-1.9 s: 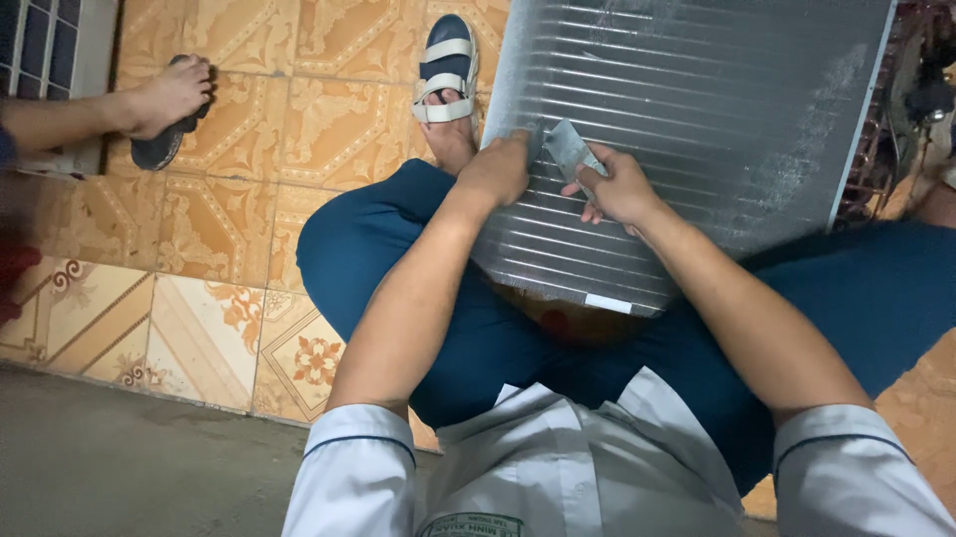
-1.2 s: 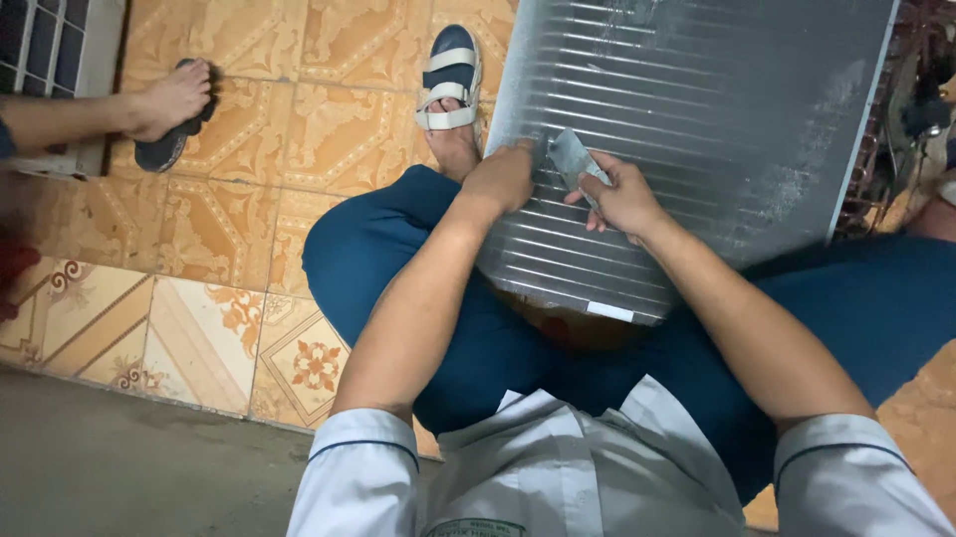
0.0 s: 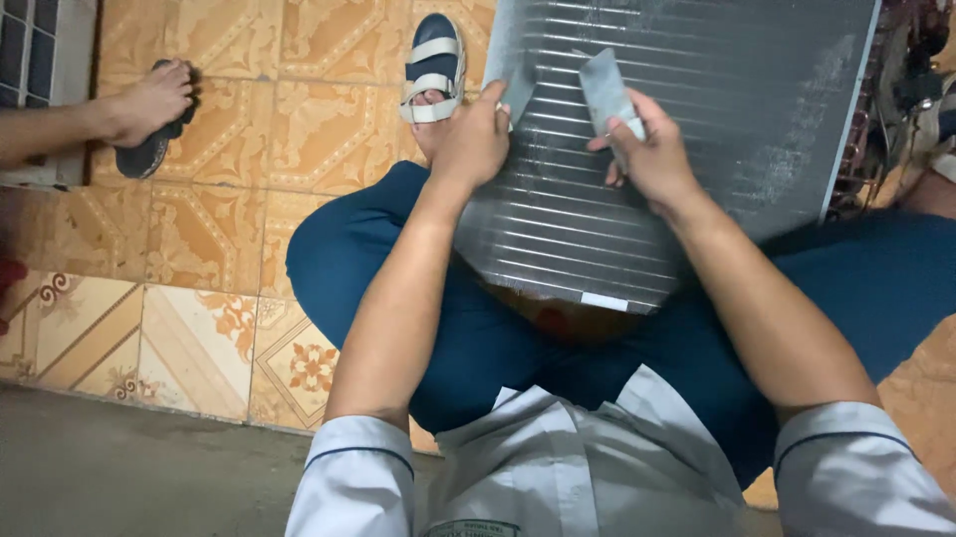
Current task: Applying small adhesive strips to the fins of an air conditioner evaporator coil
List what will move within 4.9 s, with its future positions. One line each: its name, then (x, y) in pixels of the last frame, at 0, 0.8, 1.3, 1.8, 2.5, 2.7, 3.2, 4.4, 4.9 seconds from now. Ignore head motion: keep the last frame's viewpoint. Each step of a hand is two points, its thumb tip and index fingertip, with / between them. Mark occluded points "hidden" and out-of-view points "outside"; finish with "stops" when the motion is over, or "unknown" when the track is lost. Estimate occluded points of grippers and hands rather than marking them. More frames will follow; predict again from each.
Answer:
small flat gray metal strip: (517, 94) (536, 136) (536, 136) (534, 138) (535, 140) (536, 140) (527, 124) (537, 139) (540, 136)
small flat gray metal strip: (608, 94) (580, 141) (581, 142) (578, 141) (575, 143) (573, 144) (586, 133) (580, 143) (577, 143)
left hand: (499, 114)/(504, 86) (511, 155)/(524, 136) (516, 152)/(525, 136) (520, 155)/(526, 138) (524, 154)/(527, 139) (526, 154)/(531, 138) (514, 138)/(519, 133) (514, 159)/(524, 137) (528, 155)/(531, 139)
right hand: (611, 125)/(612, 85) (588, 159)/(587, 157) (589, 155)/(590, 154) (587, 156)/(591, 150) (586, 161)/(584, 151) (585, 160)/(582, 150) (589, 154)/(592, 145) (586, 165)/(589, 159) (581, 162)/(581, 150)

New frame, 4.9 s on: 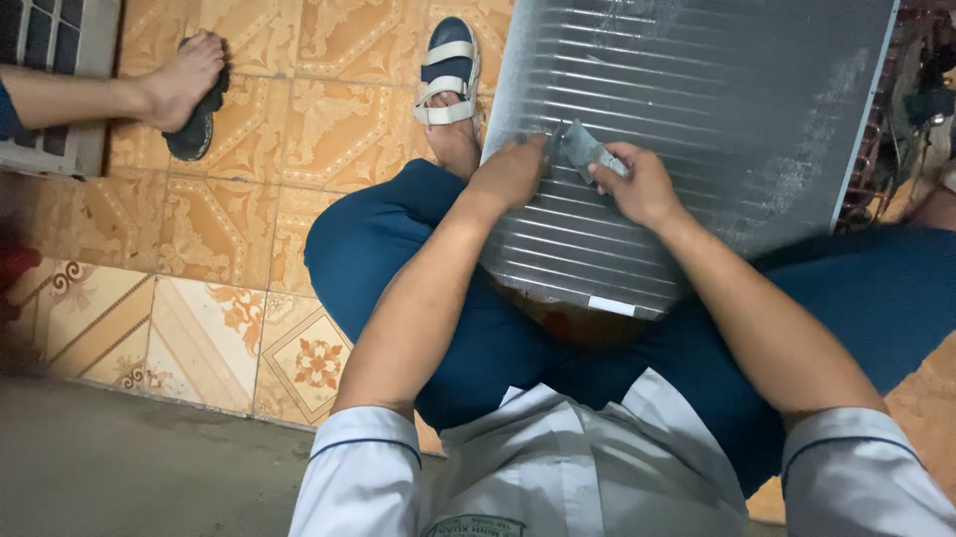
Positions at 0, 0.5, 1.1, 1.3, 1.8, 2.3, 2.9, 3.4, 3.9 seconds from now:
small flat gray metal strip: (551, 145) (545, 145) (551, 148) (549, 147) (550, 143) (546, 123) (553, 141) stops
small flat gray metal strip: (587, 152) (597, 146) (591, 154) (589, 152) (586, 151) (603, 128) (591, 150) stops
left hand: (539, 163)/(542, 147) (537, 160)/(537, 147) (535, 168)/(538, 145) (533, 166)/(534, 143) (537, 162)/(539, 149) (537, 135)/(538, 122) (537, 159)/(541, 145) (535, 159)/(540, 142) (530, 164)/(538, 152)
right hand: (591, 171)/(591, 159) (602, 165)/(604, 157) (597, 172)/(598, 165) (595, 171)/(597, 165) (593, 170)/(590, 164) (607, 150)/(607, 144) (600, 169)/(599, 162) (598, 166)/(599, 160) (593, 172)/(594, 164)

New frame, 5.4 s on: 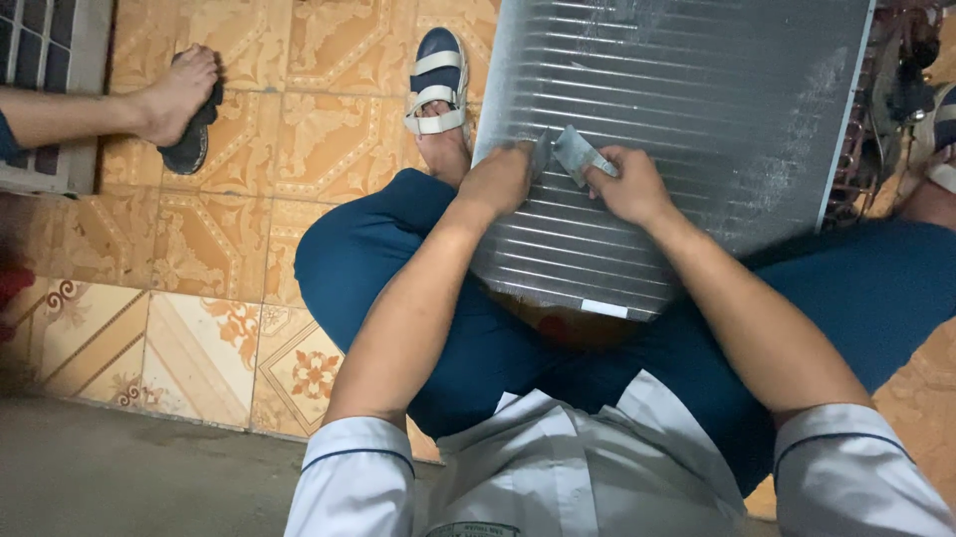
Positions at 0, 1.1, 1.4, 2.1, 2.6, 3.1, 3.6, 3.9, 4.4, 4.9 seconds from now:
left hand: (521, 170)/(524, 158) (521, 166)/(525, 160) (520, 166)/(524, 156) (523, 163)/(529, 154) (526, 167)/(526, 162) (523, 165)/(528, 153) (525, 171)/(531, 156) (527, 160)/(531, 138) (525, 165)/(530, 154) (527, 168)/(532, 152)

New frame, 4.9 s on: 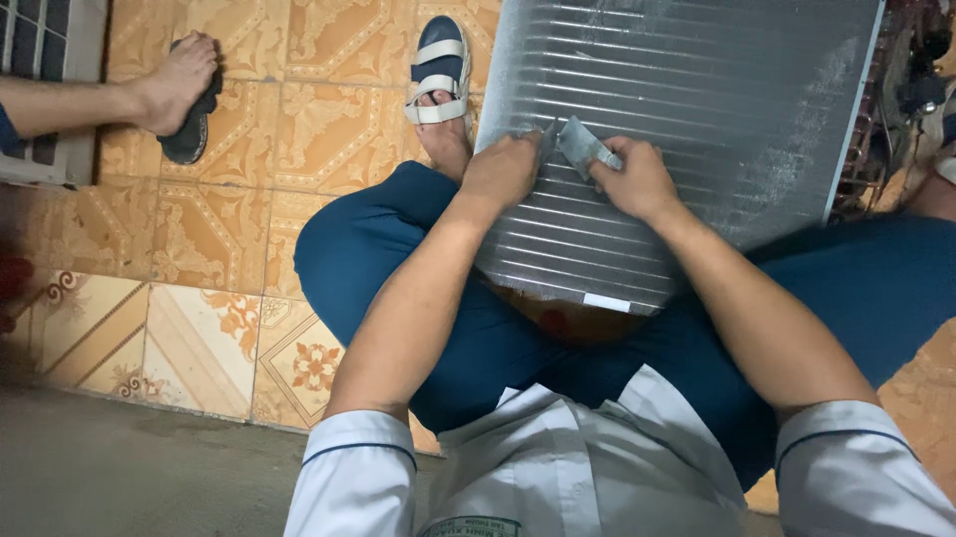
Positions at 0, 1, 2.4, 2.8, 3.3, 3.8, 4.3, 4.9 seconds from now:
small flat gray metal strip: (584, 146) (582, 149) (589, 146) (588, 148) (586, 150) (604, 138) (598, 146) (596, 149)
right hand: (591, 166)/(593, 160) (591, 167)/(591, 164) (598, 166)/(598, 160) (597, 170)/(598, 168) (590, 168)/(586, 163) (615, 160)/(611, 151) (608, 165)/(606, 165) (609, 171)/(606, 173)

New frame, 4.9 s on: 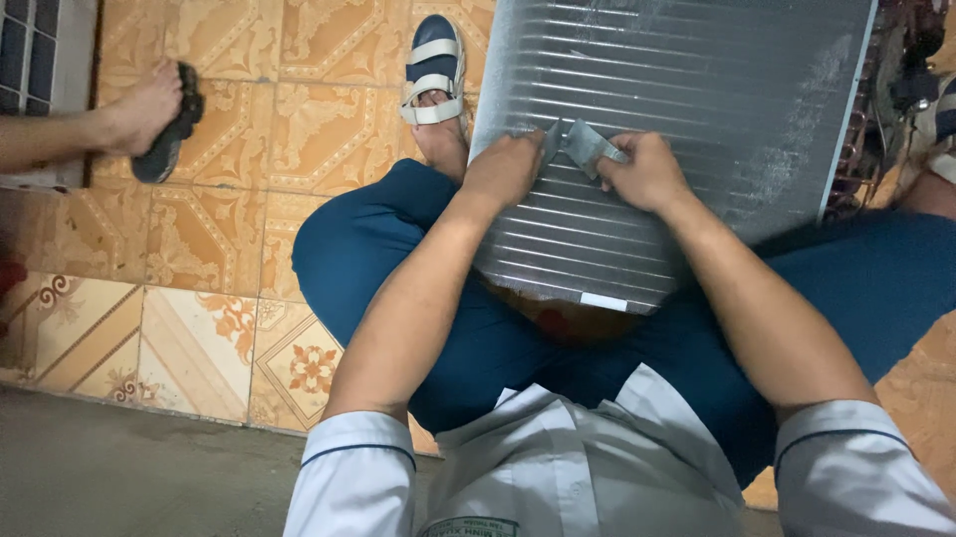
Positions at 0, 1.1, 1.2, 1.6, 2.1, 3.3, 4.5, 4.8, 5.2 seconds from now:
small flat gray metal strip: (550, 142) (549, 141) (549, 142) (557, 119) (551, 141) (564, 143) (512, 126) (514, 143) (520, 147)
small flat gray metal strip: (590, 148) (588, 146) (588, 147) (598, 122) (620, 136) (606, 143) (620, 122) (580, 143) (573, 156)
left hand: (535, 154)/(538, 146) (535, 156)/(539, 139) (538, 155)/(542, 139) (543, 138)/(545, 119) (537, 165)/(538, 137) (542, 161)/(549, 140) (503, 154)/(495, 125) (507, 175)/(496, 129) (512, 179)/(507, 133)
right hand: (602, 169)/(600, 172) (598, 166)/(595, 164) (597, 165)/(594, 163) (605, 146)/(602, 135) (634, 159)/(632, 148) (616, 165)/(622, 153) (608, 166)/(633, 129) (583, 183)/(598, 136) (582, 187)/(591, 141)

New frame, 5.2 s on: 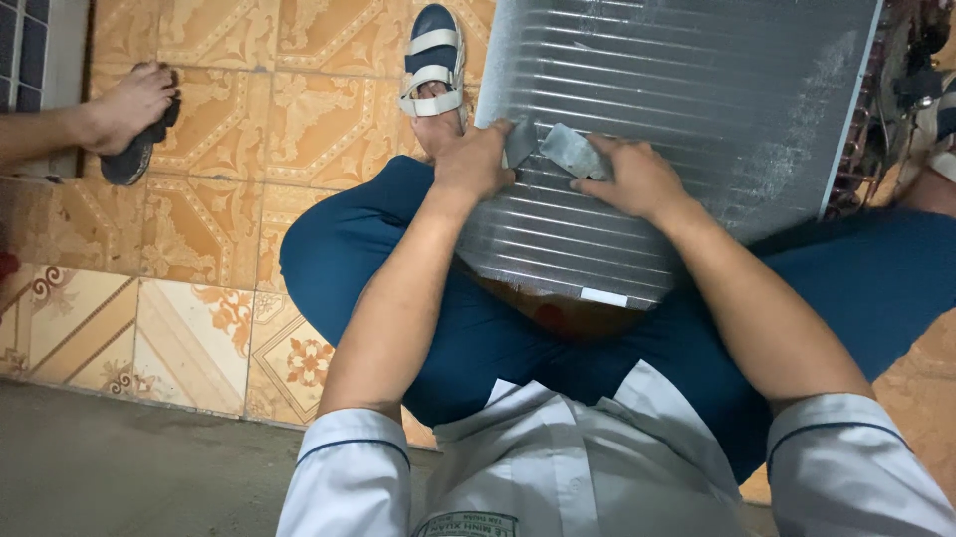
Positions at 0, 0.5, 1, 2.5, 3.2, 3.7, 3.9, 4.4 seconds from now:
small flat gray metal strip: (520, 143) (523, 145) (526, 144) (531, 136) (536, 142) (540, 137) stops
small flat gray metal strip: (574, 152) (573, 154) (572, 155) (593, 140) stops
left hand: (512, 175)/(507, 129) (511, 164)/(511, 134) (516, 163)/(514, 132) (513, 165)/(517, 130) (526, 165)/(527, 132) (524, 155)/(532, 133) (524, 155)/(532, 130) (531, 155)/(537, 126)
right hand: (582, 184)/(591, 138) (578, 184)/(589, 142) (578, 186)/(589, 143) (602, 181)/(606, 125) (599, 180)/(607, 138) (592, 177)/(602, 135) stops

